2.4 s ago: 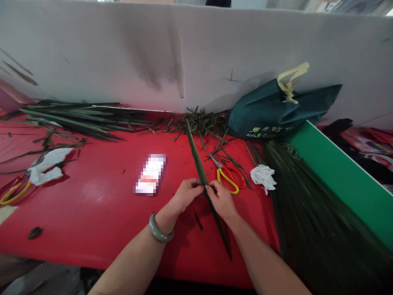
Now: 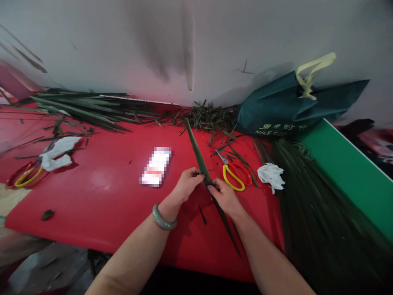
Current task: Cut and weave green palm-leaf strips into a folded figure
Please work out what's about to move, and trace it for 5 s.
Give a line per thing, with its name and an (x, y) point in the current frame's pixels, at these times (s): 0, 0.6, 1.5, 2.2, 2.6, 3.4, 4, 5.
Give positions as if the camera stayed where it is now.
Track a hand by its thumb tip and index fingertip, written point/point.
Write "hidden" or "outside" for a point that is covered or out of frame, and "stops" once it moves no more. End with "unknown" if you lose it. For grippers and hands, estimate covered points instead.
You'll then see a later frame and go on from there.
long green palm leaf: (209, 182) (203, 185) (209, 203) (222, 246) (231, 224) (219, 230) (219, 232) (220, 236)
left hand: (204, 176)/(203, 177) (191, 165)/(189, 166) (182, 169)/(179, 167) (135, 173)/(133, 166) (205, 224)/(202, 217) (219, 236)/(217, 228) (219, 239)/(220, 230) (223, 246)/(224, 234)
right hand: (208, 186)/(209, 188) (206, 191)/(207, 193) (212, 209)/(214, 212) (234, 252)/(236, 253) (228, 230)/(226, 229) (219, 231)/(215, 227) (219, 234)/(218, 234) (220, 239)/(219, 236)

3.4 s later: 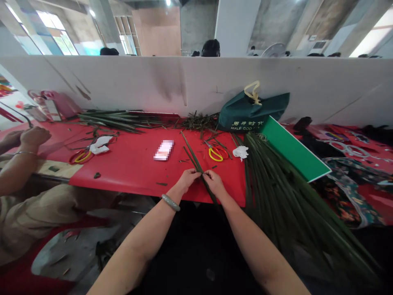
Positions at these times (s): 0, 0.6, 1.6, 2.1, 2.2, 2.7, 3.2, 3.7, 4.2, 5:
left hand: (203, 174)/(202, 173) (203, 176)/(204, 174) (204, 176)/(205, 174) (204, 175)/(205, 174) (204, 175)/(205, 174) (201, 173)/(201, 171) (198, 171)/(197, 170) (200, 173)/(199, 171) (201, 173)/(201, 172) (195, 164)/(194, 163)

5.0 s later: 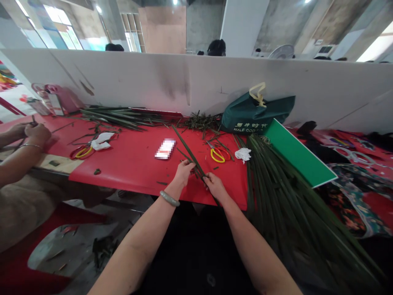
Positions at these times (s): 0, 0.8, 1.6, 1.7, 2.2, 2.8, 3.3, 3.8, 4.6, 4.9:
long green palm leaf: (202, 173) (201, 172) (199, 171) (198, 171) (198, 169) (197, 169) (198, 170) (219, 176) (204, 176) (202, 175)
left hand: (197, 164)/(196, 163) (196, 163)/(195, 160) (189, 154)/(187, 152) (188, 152)/(185, 150) (182, 144)/(179, 143) (173, 135)/(169, 133) (163, 127)/(160, 126) (177, 140)/(176, 137) (204, 178)/(205, 178) (203, 177)/(203, 178)
right hand: (204, 178)/(204, 180) (204, 178)/(204, 180) (204, 178)/(204, 181) (204, 178)/(204, 181) (204, 178)/(204, 181) (204, 178)/(204, 181) (204, 178)/(205, 181) (218, 170)/(218, 173) (206, 175)/(206, 175) (209, 169)/(208, 168)

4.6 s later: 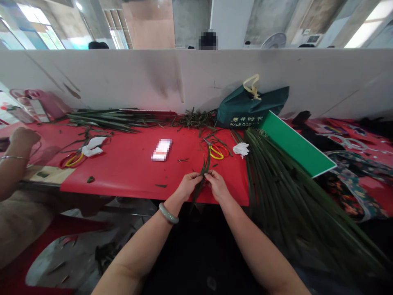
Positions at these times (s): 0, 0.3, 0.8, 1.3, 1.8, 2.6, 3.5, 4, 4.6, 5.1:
right hand: (205, 174)/(206, 174) (208, 168)/(207, 167) (202, 166)/(204, 167) (203, 168)/(205, 170) (203, 172)/(203, 174) stops

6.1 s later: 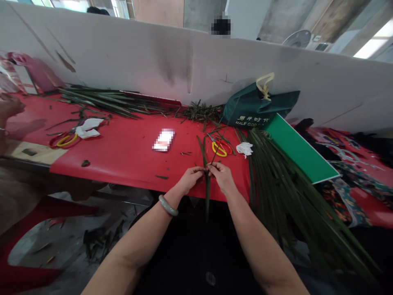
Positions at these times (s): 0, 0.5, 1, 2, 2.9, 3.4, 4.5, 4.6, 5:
right hand: (209, 166)/(207, 167) (209, 170)/(208, 170) (214, 169)/(212, 168) (210, 174)/(207, 172) (206, 167)/(206, 169) stops

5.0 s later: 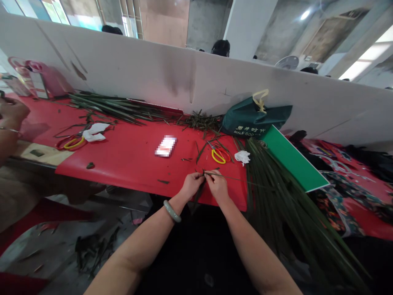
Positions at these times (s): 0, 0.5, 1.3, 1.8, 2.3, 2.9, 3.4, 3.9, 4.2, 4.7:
long green palm leaf: (204, 175) (204, 174) (198, 167) (194, 169) stops
left hand: (206, 177)/(207, 179) (204, 177)/(206, 177) (200, 167)/(200, 166) (194, 170)/(195, 165) (193, 169)/(194, 166) (193, 166)/(193, 164) (206, 146)/(208, 149) (204, 148)/(206, 149) stops
right hand: (207, 174)/(204, 173) (206, 176)/(204, 176) (200, 165)/(199, 167) (197, 165)/(195, 166) (228, 154)/(228, 155) (240, 154)/(241, 151) (222, 136)/(224, 134) (232, 138)/(234, 138) (243, 149)/(244, 150) (240, 152)/(241, 153)

